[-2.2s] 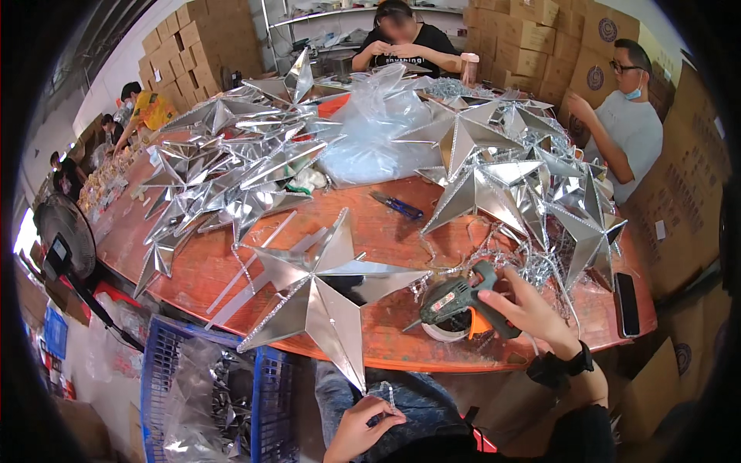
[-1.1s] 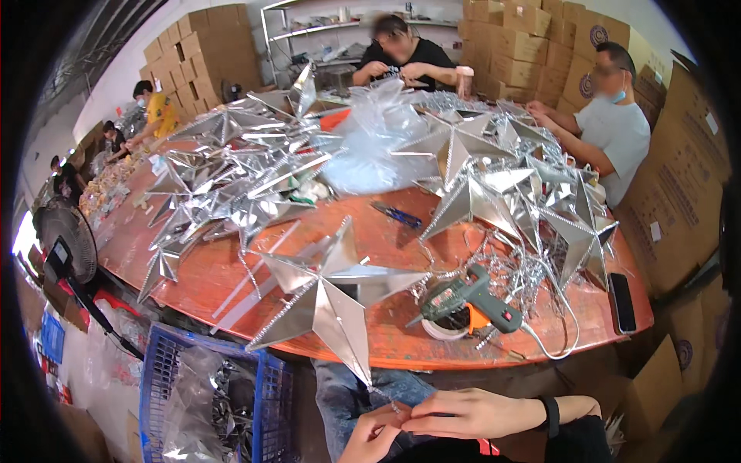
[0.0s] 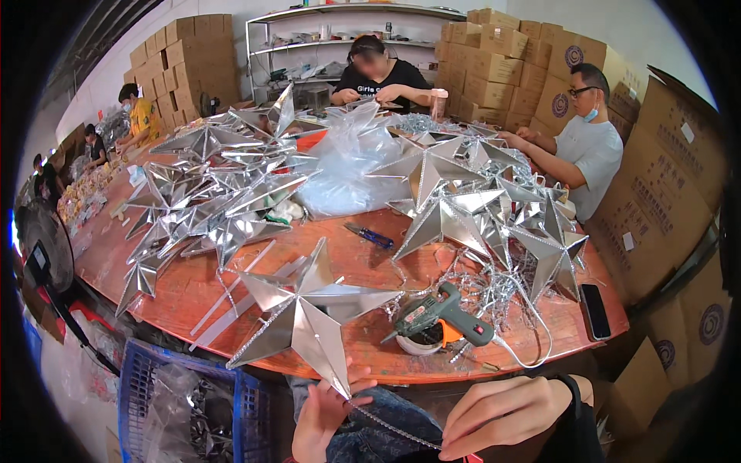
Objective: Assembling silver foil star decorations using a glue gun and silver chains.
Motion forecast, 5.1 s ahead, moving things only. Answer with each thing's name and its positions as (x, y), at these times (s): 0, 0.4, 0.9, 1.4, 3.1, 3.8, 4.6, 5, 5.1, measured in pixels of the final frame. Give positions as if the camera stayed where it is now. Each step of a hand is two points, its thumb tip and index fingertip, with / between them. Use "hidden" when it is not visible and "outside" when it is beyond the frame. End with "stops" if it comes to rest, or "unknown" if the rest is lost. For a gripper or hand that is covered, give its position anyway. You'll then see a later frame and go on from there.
silver foil star: (303, 303) (301, 305) (302, 304) (296, 305) (289, 302) (288, 303) (304, 302) (295, 304) (295, 304)
silver bead chain: (396, 429) (379, 399) (340, 337) (334, 342) (332, 343) stops
left hand: (316, 382)/(350, 366) (300, 367)/(328, 345) (331, 365)/(363, 355) (315, 403)/(329, 395) (321, 337)/(307, 315) (320, 337)/(307, 315) (317, 334)/(304, 315) (317, 373)/(304, 351) (312, 394)/(309, 380)
right hand: (473, 452)/(456, 454) (436, 400)/(432, 391) (323, 284)/(320, 273) (312, 300)/(311, 290) (317, 298)/(311, 293) (316, 291)/(305, 290) (443, 364)/(456, 350) (502, 336)/(505, 336) (513, 328)/(513, 331)

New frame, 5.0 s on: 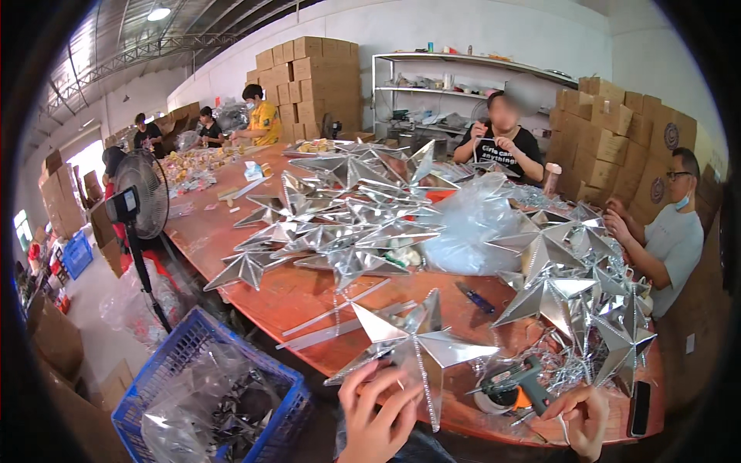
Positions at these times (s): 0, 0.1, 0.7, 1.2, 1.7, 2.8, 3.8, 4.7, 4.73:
silver foil star: (413, 340) (413, 340) (413, 340) (421, 339) (422, 340) (399, 337) stops
green hot glue gun: (516, 380) (516, 380) (516, 380) (516, 380) (516, 380) (516, 380) (519, 380) (604, 371) (600, 372)
left hand: (415, 400)/(410, 380) (398, 417)/(401, 405) (425, 422)/(403, 392) (422, 405)/(389, 384) (434, 398)/(394, 384) (347, 379)/(333, 355) (394, 423)/(406, 416) (427, 429)/(435, 431) (430, 429)/(436, 432)
right hand: (566, 406)/(567, 408) (575, 403)/(573, 407) (585, 393)/(581, 398) (576, 398)/(575, 407) (581, 402)/(575, 407) (575, 396)/(571, 390) (545, 390)/(551, 375) (585, 400)/(589, 395) (582, 400)/(586, 396)

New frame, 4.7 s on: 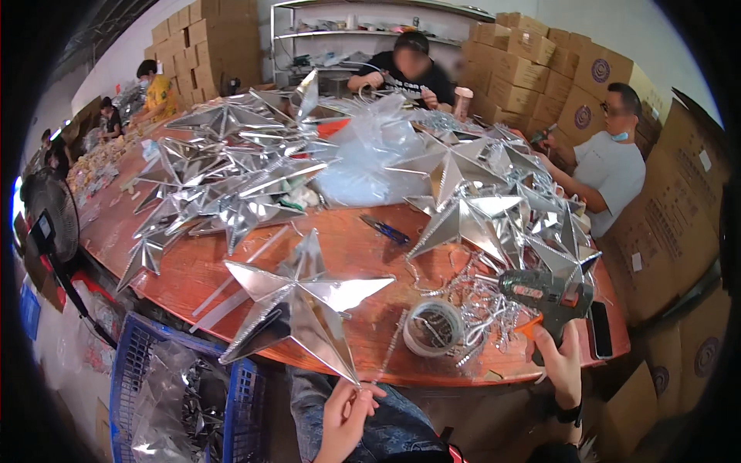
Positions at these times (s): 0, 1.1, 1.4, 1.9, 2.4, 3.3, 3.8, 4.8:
green hot glue gun: (548, 296) (488, 334) (488, 333) (479, 337) (460, 357) (454, 358) (441, 369) (444, 386)
silver bead chain: (391, 347) (353, 384) (367, 378) (378, 388) (334, 406) (338, 410) (325, 408) (344, 405)
left hand: (366, 389)/(375, 390) (345, 379)/(335, 362) (373, 382)/(379, 371) (362, 374)/(392, 382) (337, 408)/(364, 421) (341, 428)/(347, 423) (289, 411)/(301, 398) (341, 409)/(356, 404)
right hand: (534, 330)/(538, 324) (484, 362)/(488, 332) (479, 363)/(484, 336) (473, 369)/(480, 343) (455, 387)/(458, 355) (449, 389)/(452, 361) (444, 393)/(446, 361) (444, 410)/(444, 383)

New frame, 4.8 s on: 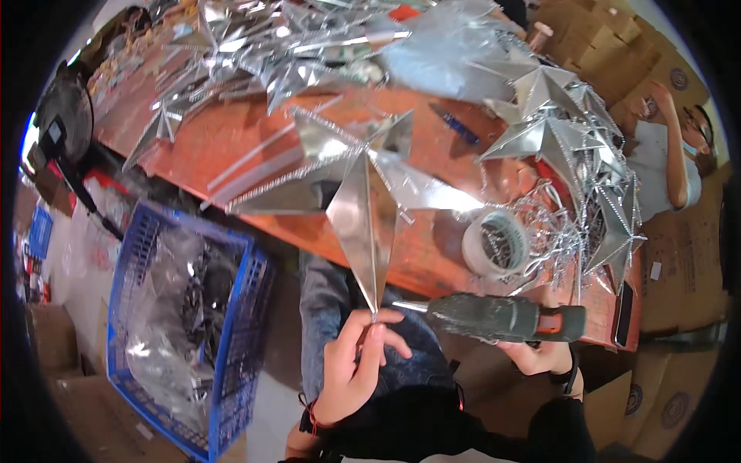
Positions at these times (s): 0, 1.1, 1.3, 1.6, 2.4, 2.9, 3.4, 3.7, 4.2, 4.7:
silver foil star: (366, 168) (363, 170) (364, 171) (368, 176) (368, 178) (367, 177) (367, 178) (363, 180) (339, 175) (340, 172)
green hot glue gun: (498, 318) (492, 305) (489, 258) (476, 234) (464, 157) (463, 157) (461, 170) (499, 199) (521, 214) (521, 215)
silver bead chain: (375, 319) (376, 323) (377, 331) (374, 333) (379, 330) (380, 331) (380, 329) (370, 328) (351, 322) (358, 322)
left hand: (375, 325)/(392, 320) (378, 332)/(391, 319) (384, 345)/(395, 336) (367, 350)/(379, 346) (370, 346)/(381, 342) (373, 346)/(383, 340) (372, 344)/(381, 339) (368, 341)/(376, 344) (374, 342)/(382, 340) (385, 347)/(392, 350)
right hand: (494, 348)/(499, 315) (486, 339)/(491, 318) (485, 298)/(499, 259) (475, 276)/(486, 243) (465, 196)/(474, 165) (460, 200)/(471, 173) (464, 215)/(474, 181) (499, 242)/(506, 206) (518, 238)/(528, 227) (526, 254)/(540, 240)

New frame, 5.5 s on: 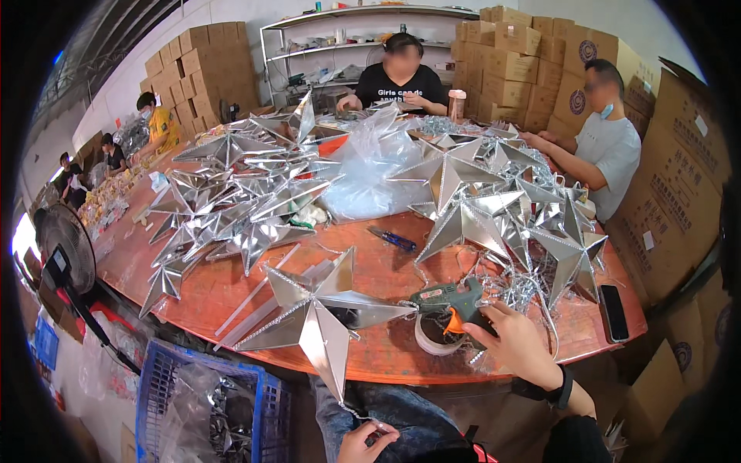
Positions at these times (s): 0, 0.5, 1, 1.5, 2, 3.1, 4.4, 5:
silver bead chain: (361, 418) (359, 418) (354, 419) (354, 421) (361, 442) (334, 347) (336, 360) (271, 325)
left hand: (392, 435)/(392, 434) (376, 438)/(390, 440) (361, 435)/(378, 441) (359, 436)/(374, 453) (299, 392)/(341, 380) (306, 379)/(297, 362) (319, 338)/(312, 317) (345, 384)/(302, 369)
right hand: (473, 328)/(486, 315) (414, 458)/(378, 450) (404, 456)/(369, 453) (401, 458)/(371, 453) outside (320, 294)/(317, 287) (318, 279)/(321, 272) (444, 392)/(455, 386)

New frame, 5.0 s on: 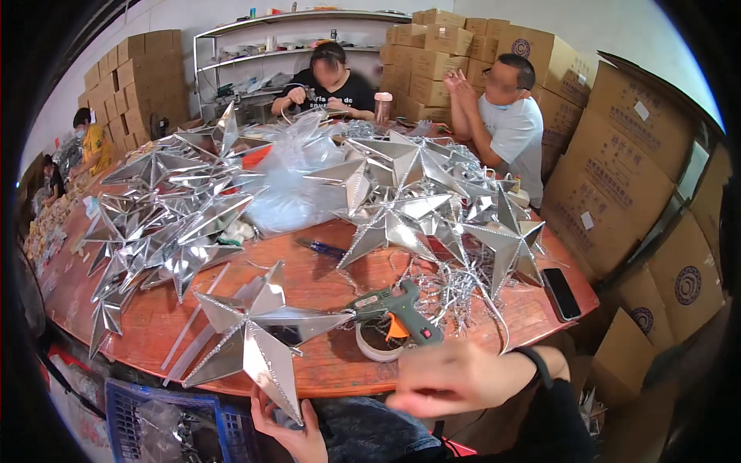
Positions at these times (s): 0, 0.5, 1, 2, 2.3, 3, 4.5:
silver foil star: (254, 328) (243, 324) (233, 323) (247, 321) (247, 321) (258, 317) (255, 320)
green hot glue gun: (394, 308) (394, 308) (394, 308) (394, 308) (391, 310) (412, 284) (418, 349)
silver bead chain: hidden hidden hidden (323, 406) (306, 416) (337, 407) (336, 409)
left hand: (296, 404)/(250, 395) (245, 403)/(218, 394) (196, 393)/(196, 375) (223, 418)/(223, 397) (277, 423)/(291, 405) (342, 425)/(356, 422) (335, 429)/(348, 429)
right hand: (396, 403)/(407, 395) (402, 392)/(398, 389) (403, 394)/(402, 393) (436, 308)/(439, 298) (418, 323)/(424, 317) (431, 307)/(434, 282) (426, 373)/(414, 354)

